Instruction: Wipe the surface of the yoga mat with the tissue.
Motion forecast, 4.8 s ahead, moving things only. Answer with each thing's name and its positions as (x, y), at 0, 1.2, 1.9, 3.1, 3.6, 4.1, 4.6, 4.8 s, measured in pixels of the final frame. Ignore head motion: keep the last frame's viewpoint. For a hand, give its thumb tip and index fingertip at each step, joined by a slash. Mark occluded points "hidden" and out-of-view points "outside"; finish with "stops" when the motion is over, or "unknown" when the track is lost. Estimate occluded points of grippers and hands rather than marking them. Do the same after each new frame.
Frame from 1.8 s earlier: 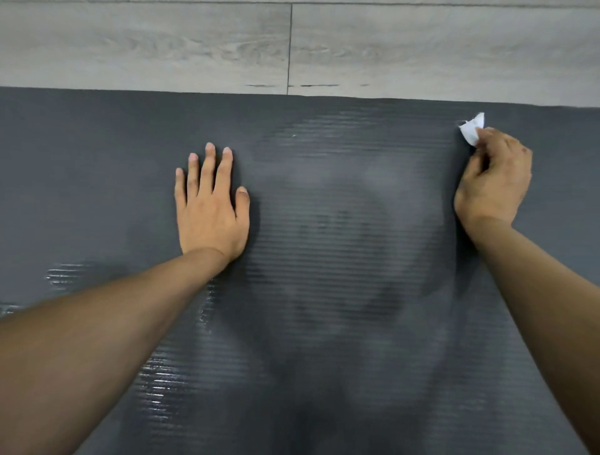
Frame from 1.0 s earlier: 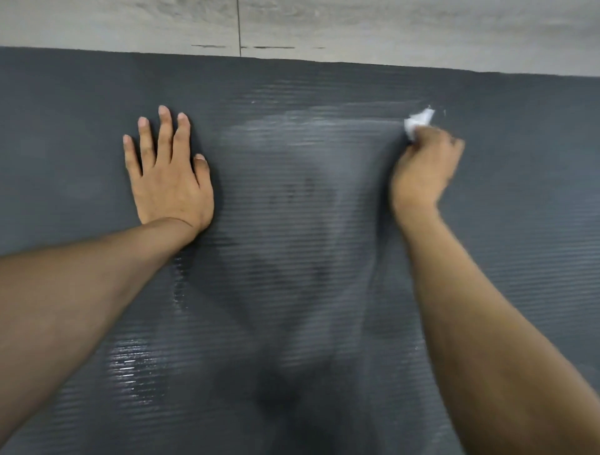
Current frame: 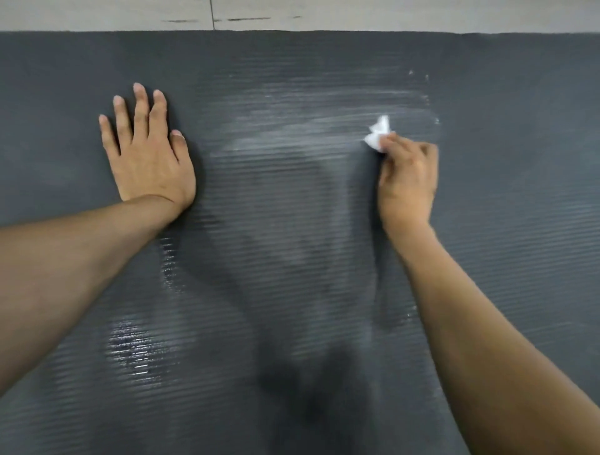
crumpled white tissue: (378, 134) (401, 161) (390, 169) (198, 279) (221, 268) (263, 224) (273, 302) (416, 248)
left hand: (170, 133)/(150, 94) (164, 291)/(141, 253) (227, 359)/(209, 318) stops
right hand: (387, 157)/(377, 141) (414, 187)/(407, 163) (385, 189)/(379, 169) (242, 276)/(221, 275) (248, 276)/(233, 267) (312, 232)/(296, 222) (305, 309)/(288, 303) (435, 272)/(416, 253)

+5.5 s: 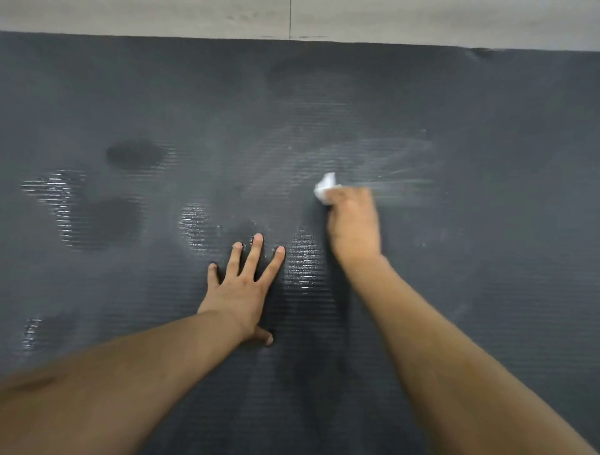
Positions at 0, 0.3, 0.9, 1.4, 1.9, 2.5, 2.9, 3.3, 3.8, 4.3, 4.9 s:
crumpled white tissue: (325, 188) (333, 174) (457, 188) (302, 230) (287, 254) (281, 285) (262, 319) (381, 287) (385, 315) (384, 343) (452, 318)
left hand: (275, 337)/(279, 243) (272, 336)/(279, 244) (274, 339)/(280, 243) (272, 339)/(280, 244) (272, 343)/(279, 244) (277, 375)/(254, 292) (272, 368)/(255, 291) (277, 373)/(256, 289) (276, 374)/(255, 290) (277, 376)/(255, 290) (358, 343)/(365, 281)
right hand: (326, 216)/(314, 203) (348, 186)/(335, 181) (474, 213)/(457, 200) (334, 236)/(325, 228) (296, 284)/(286, 268) (306, 304)/(294, 295) (266, 364)/(263, 342) (390, 314)/(384, 297) (379, 350)/(374, 334) (404, 368)/(396, 339) (454, 347)/(449, 333)

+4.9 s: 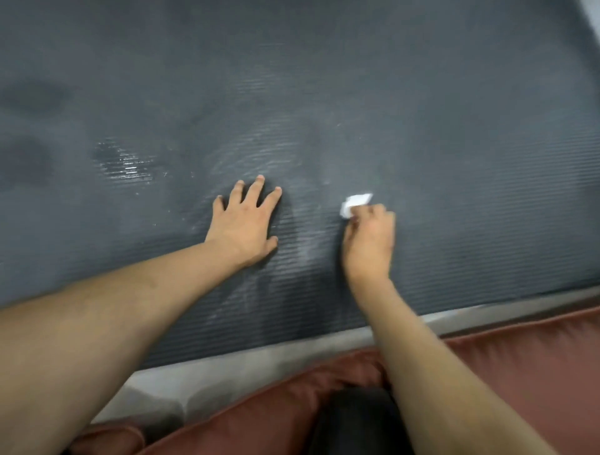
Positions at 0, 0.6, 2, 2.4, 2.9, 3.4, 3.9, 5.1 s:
crumpled white tissue: (354, 204) (283, 141) (423, 233) (258, 306) (325, 263) (178, 159) (158, 54) (182, 1)
left hand: (279, 238)/(277, 183) (283, 234)/(272, 159) (240, 294)/(239, 249) (234, 304)/(234, 258) (203, 294)/(205, 252) (99, 227)/(98, 188) (41, 123)/(45, 95) (89, 22)/outside
right hand: (358, 226)/(354, 217) (297, 155)/(291, 152) (435, 254)/(427, 242) (276, 306)/(267, 297) (325, 270)/(322, 259) (191, 176)/(185, 165) (168, 67)/(167, 60) (192, 8)/outside

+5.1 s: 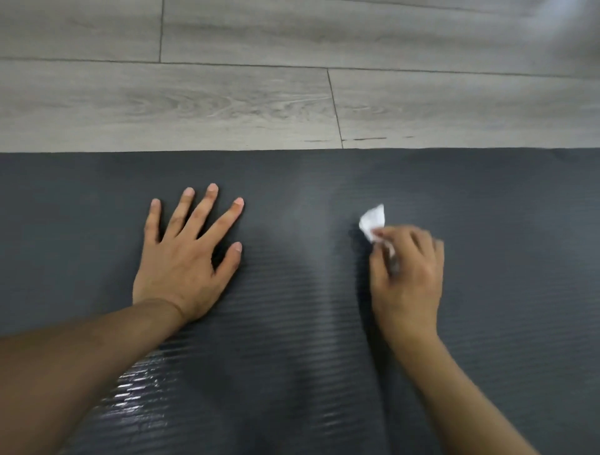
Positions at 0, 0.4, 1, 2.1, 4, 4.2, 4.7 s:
crumpled white tissue: (373, 223) (328, 145) (315, 152) (235, 203) hidden (268, 281) (220, 287)
left hand: (235, 242)/(233, 199) (234, 242)/(232, 199) (234, 243)/(234, 199) (220, 234)/(218, 192) outside/(234, 391) stops
right hand: (390, 236)/(384, 223) (327, 168)/(318, 160) (317, 181)/(307, 170) (255, 230)/(249, 223) unknown

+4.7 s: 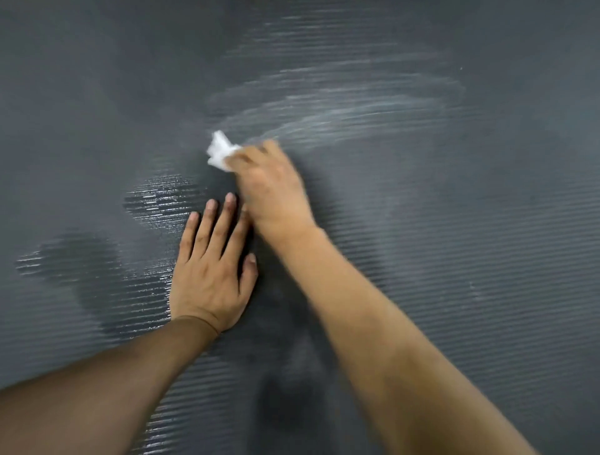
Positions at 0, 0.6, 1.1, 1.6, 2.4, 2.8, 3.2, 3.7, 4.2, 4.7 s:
crumpled white tissue: (221, 151) (306, 151) (256, 174) (204, 154) (160, 239) (358, 196) (434, 223) (307, 256) (294, 312) (267, 339)
left hand: (247, 252)/(236, 208) (246, 251)/(239, 207) (242, 386)/(239, 339) (243, 390)/(240, 342) (239, 390)/(238, 342) (238, 389)/(237, 342) (238, 391)/(236, 343) (237, 392)/(237, 344) (252, 417)/(249, 371) outside/(269, 386)
right hand: (285, 172)/(273, 158) (335, 173)/(325, 167) (262, 212)/(249, 198) (220, 172)/(209, 153) (189, 257)/(186, 248) (364, 230)/(354, 210) (448, 254)/(436, 234) (355, 285)/(345, 271) (324, 335)/(316, 325) (302, 362)/(293, 353)

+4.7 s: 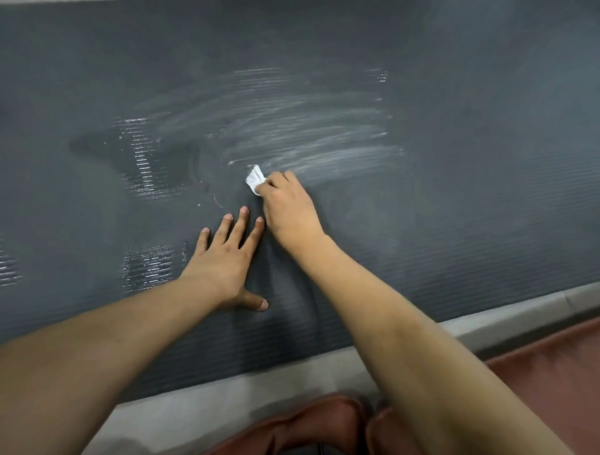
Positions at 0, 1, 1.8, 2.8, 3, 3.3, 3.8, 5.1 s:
crumpled white tissue: (256, 180) (326, 184) (332, 224) (285, 308) (420, 271) (248, 310) (189, 220) (182, 84)
left hand: (270, 304)/(259, 213) (270, 305)/(260, 213) (266, 313)/(254, 262) (266, 326)/(253, 262) (267, 326)/(253, 261) (254, 316)/(249, 261) (152, 263)/(143, 224) (148, 56)/(148, 35)
right hand: (285, 203)/(277, 198) (327, 214)/(320, 206) (370, 244)/(359, 238) (326, 324)/(315, 316) (426, 297)/(422, 280) (272, 335)/(264, 332) (214, 234)/(206, 231) (189, 94)/(184, 86)

